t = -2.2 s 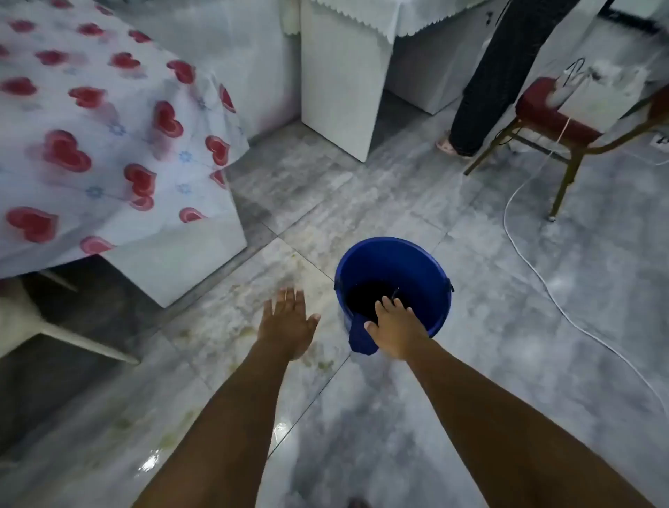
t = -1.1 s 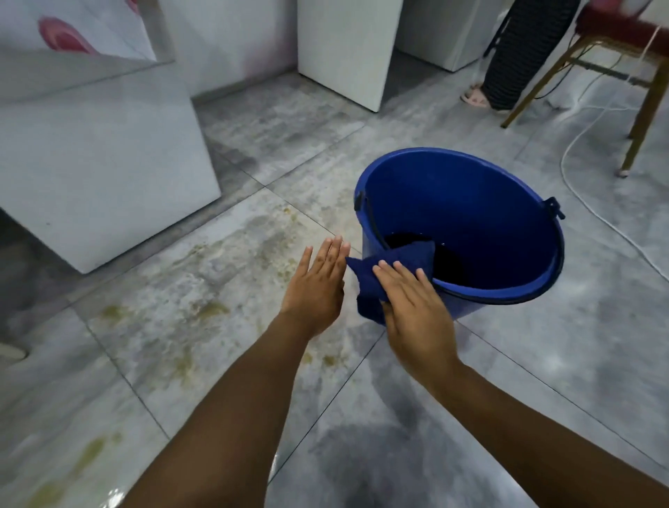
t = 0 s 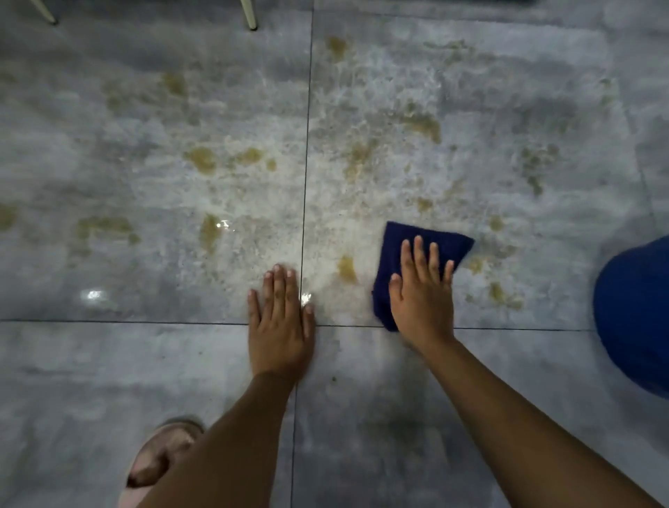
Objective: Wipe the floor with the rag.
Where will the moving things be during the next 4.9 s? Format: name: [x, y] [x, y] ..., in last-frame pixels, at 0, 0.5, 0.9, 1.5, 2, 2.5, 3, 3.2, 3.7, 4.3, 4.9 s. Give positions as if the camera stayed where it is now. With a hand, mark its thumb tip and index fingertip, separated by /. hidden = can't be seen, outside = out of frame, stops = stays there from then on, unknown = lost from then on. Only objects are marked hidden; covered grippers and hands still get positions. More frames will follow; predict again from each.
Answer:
dark blue rag: [414, 266] [391, 265] [405, 244] [441, 288] [477, 282] [478, 288] [482, 293] [523, 271] [489, 237] [492, 211] [473, 240]
left hand: [307, 306]/[288, 273] [303, 308]/[287, 271] [306, 306]/[288, 272] [351, 251]/[330, 214] [367, 237]/[344, 198] stops
right hand: [396, 275]/[407, 246] [374, 276]/[379, 242] [387, 253]/[392, 221] [416, 294]/[432, 266] [449, 288]/[469, 267] [449, 295]/[470, 273] [452, 296]/[474, 276] [495, 273]/[516, 252] [460, 241]/[479, 213] [467, 207]/[489, 188] [449, 236]/[475, 223]

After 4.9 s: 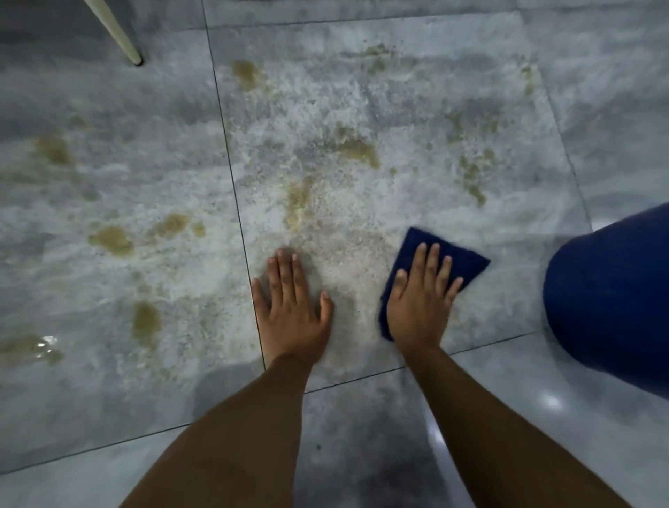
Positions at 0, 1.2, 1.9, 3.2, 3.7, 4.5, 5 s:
dark blue rag: [428, 277] [290, 236] [364, 188] [382, 148] [302, 91] [283, 104] [360, 182]
left hand: [321, 293]/[288, 257] [274, 289]/[238, 267] [292, 273]/[261, 255] [251, 165]/[211, 146] [250, 165]/[212, 152] [250, 163]/[207, 144] [262, 166]/[224, 144]
right hand: [404, 270]/[427, 248] [280, 254]/[262, 227] [337, 190]/[341, 157] [360, 146]/[369, 119] [282, 95]/[274, 68] [259, 107]/[254, 80] [340, 189]/[338, 164]

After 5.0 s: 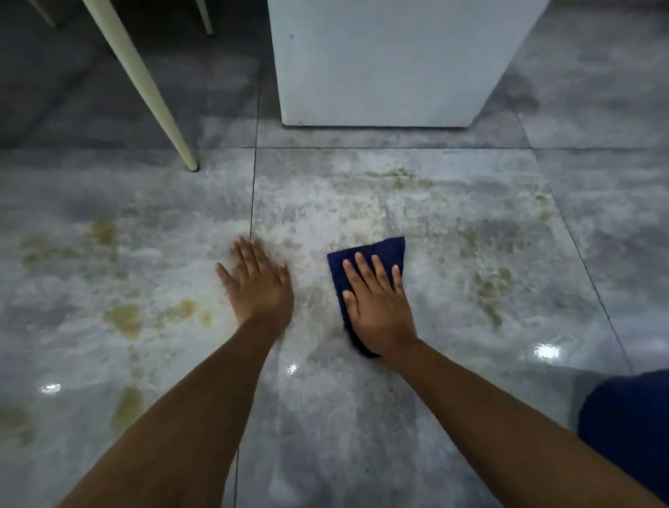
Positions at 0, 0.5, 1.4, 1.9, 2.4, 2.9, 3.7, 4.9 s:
dark blue rag: [369, 287] [419, 298] [484, 298] [534, 293] [570, 320] [526, 302] [484, 241] [496, 228]
left hand: [277, 262]/[247, 239] [327, 284]/[302, 254] [401, 288]/[381, 254] [405, 272]/[384, 239] [407, 271]/[384, 238] [407, 272]/[384, 237] [388, 246]/[361, 214] [415, 233]/[381, 204]
right hand: [348, 292]/[350, 266] [396, 293]/[405, 266] [464, 290]/[476, 265] [518, 278]/[540, 263] [558, 297]/[589, 298] [509, 288]/[535, 274] [466, 233]/[483, 215] [475, 219]/[491, 200]

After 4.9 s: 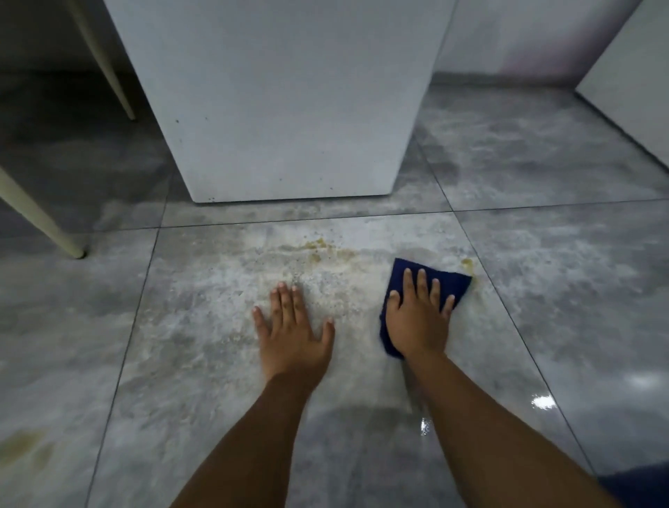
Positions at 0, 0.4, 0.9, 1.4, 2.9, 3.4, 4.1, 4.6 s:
dark blue rag: [420, 300] [437, 293] [467, 312] [448, 352] outside [375, 414] [283, 276] [298, 231]
left hand: [326, 315]/[289, 283] [326, 315]/[289, 284] [326, 315]/[289, 282] [328, 330]/[297, 289] [274, 405]/[256, 354] [224, 331]/[197, 293] [223, 317]/[186, 284] [222, 317]/[185, 284]
right hand: [397, 291]/[413, 269] [414, 279]/[438, 267] [448, 295]/[474, 288] [422, 338]/[447, 318] outside/[423, 478] [351, 424]/[374, 396] [263, 287]/[266, 261] [279, 235]/[286, 215]

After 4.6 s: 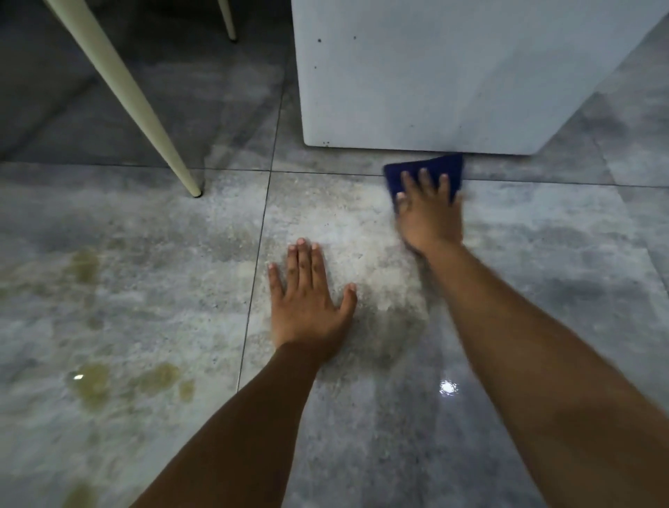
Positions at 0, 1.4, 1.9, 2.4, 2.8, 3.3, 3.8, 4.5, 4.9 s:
dark blue rag: [424, 192] [526, 408] [555, 472] outside outside outside outside outside outside
left hand: [348, 281]/[309, 240] [386, 423]/[359, 360] [387, 426]/[362, 357] [381, 424]/[359, 365] outside/[287, 504] outside/[286, 507] outside outside outside
right hand: [404, 194]/[411, 170] [494, 409]/[510, 373] [521, 455]/[545, 422] outside/[533, 468] outside/[480, 498] outside outside outside outside

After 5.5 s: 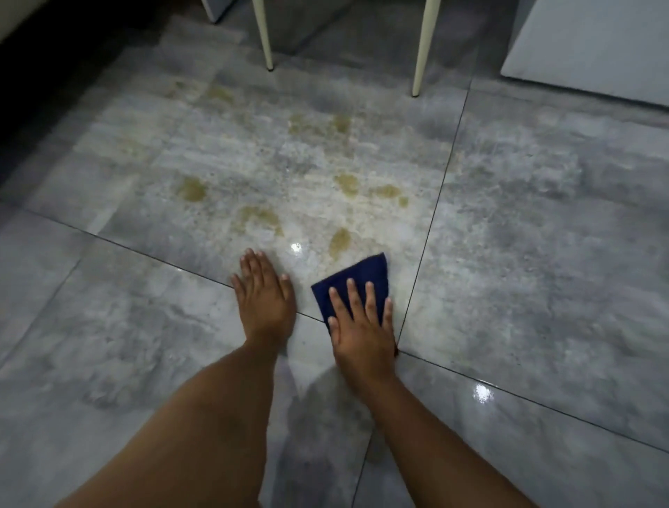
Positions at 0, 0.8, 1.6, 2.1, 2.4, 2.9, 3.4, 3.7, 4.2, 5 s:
dark blue rag: [355, 302] [365, 248] [385, 224] [429, 193] [360, 167] [371, 146] [420, 155] [399, 121] [433, 133] [427, 195]
left hand: [282, 275]/[255, 255] [274, 269]/[250, 250] [277, 264]/[249, 245] [333, 196]/[312, 176] [333, 197]/[314, 178] [340, 197]/[314, 175] stops
right hand: [333, 319]/[337, 293] [343, 257]/[349, 232] [366, 226]/[377, 203] [408, 193]/[418, 173] [347, 176]/[340, 159] [355, 152]/[356, 136] [399, 156]/[410, 140] [380, 122]/[385, 110] [413, 131]/[420, 117] [405, 197]/[415, 176]

